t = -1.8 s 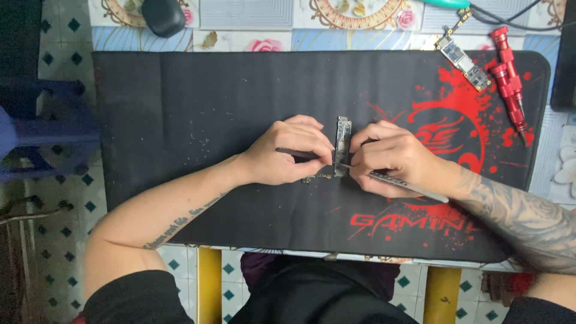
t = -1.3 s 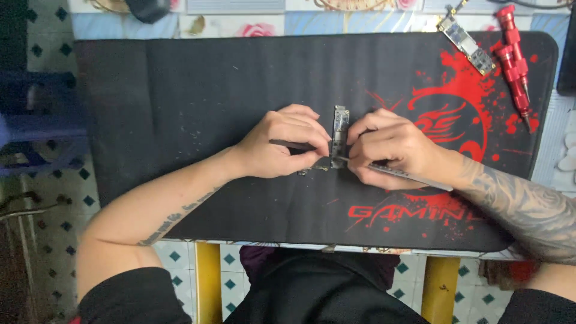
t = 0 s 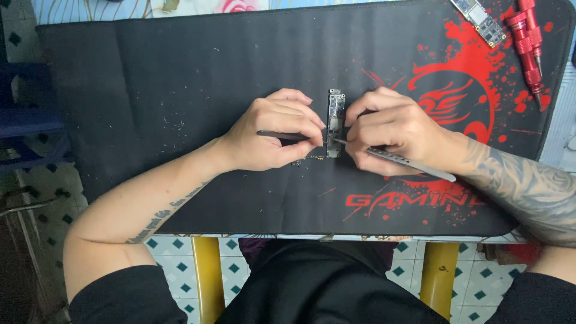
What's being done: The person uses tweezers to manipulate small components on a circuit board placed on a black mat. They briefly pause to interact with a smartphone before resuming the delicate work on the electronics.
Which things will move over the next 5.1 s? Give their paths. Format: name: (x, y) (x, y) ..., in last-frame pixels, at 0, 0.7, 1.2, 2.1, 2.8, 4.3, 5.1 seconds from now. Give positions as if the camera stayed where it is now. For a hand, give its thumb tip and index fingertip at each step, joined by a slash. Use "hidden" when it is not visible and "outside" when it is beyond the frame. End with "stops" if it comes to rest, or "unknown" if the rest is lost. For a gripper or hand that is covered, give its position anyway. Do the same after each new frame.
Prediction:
silver perforated tweezers: (394, 158) (402, 150) (406, 153) (404, 145) (409, 147) (413, 153) (383, 146)
black tweezers: (289, 136) (289, 133) (289, 134) (289, 133) (289, 132) (290, 132) (278, 120)
left hand: (314, 141)/(319, 145) (315, 134)/(321, 140) (314, 135)/(320, 142) (317, 128)/(323, 135) (316, 130)/(321, 136) (318, 133)/(323, 137) (318, 133)/(318, 118)
right hand: (344, 151)/(360, 165) (350, 142)/(367, 157) (354, 141)/(368, 158) (353, 134)/(366, 146) (356, 134)/(369, 150) (355, 148)/(369, 157) (356, 121)/(359, 127)

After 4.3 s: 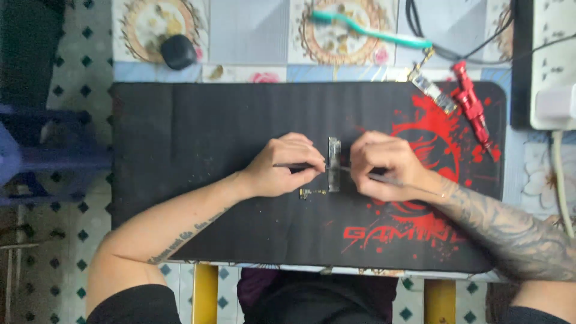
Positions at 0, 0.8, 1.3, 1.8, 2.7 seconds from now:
narrow phone circuit board: (334, 166) (334, 166) (334, 166) (349, 160) (351, 160)
silver perforated tweezers: (392, 182) (370, 177) (362, 175) (371, 179) (409, 151)
black tweezers: (298, 166) (290, 154) (303, 162) (305, 166) hidden
left hand: (319, 168)/(323, 170) (320, 165)/(320, 154) (320, 165)/(320, 159) (324, 169)/(326, 168) (339, 175)/(339, 175)
right hand: (349, 177)/(360, 185) (349, 157)/(351, 162) (355, 150)/(357, 159) (351, 160)/(355, 156) (361, 166)/(387, 164)

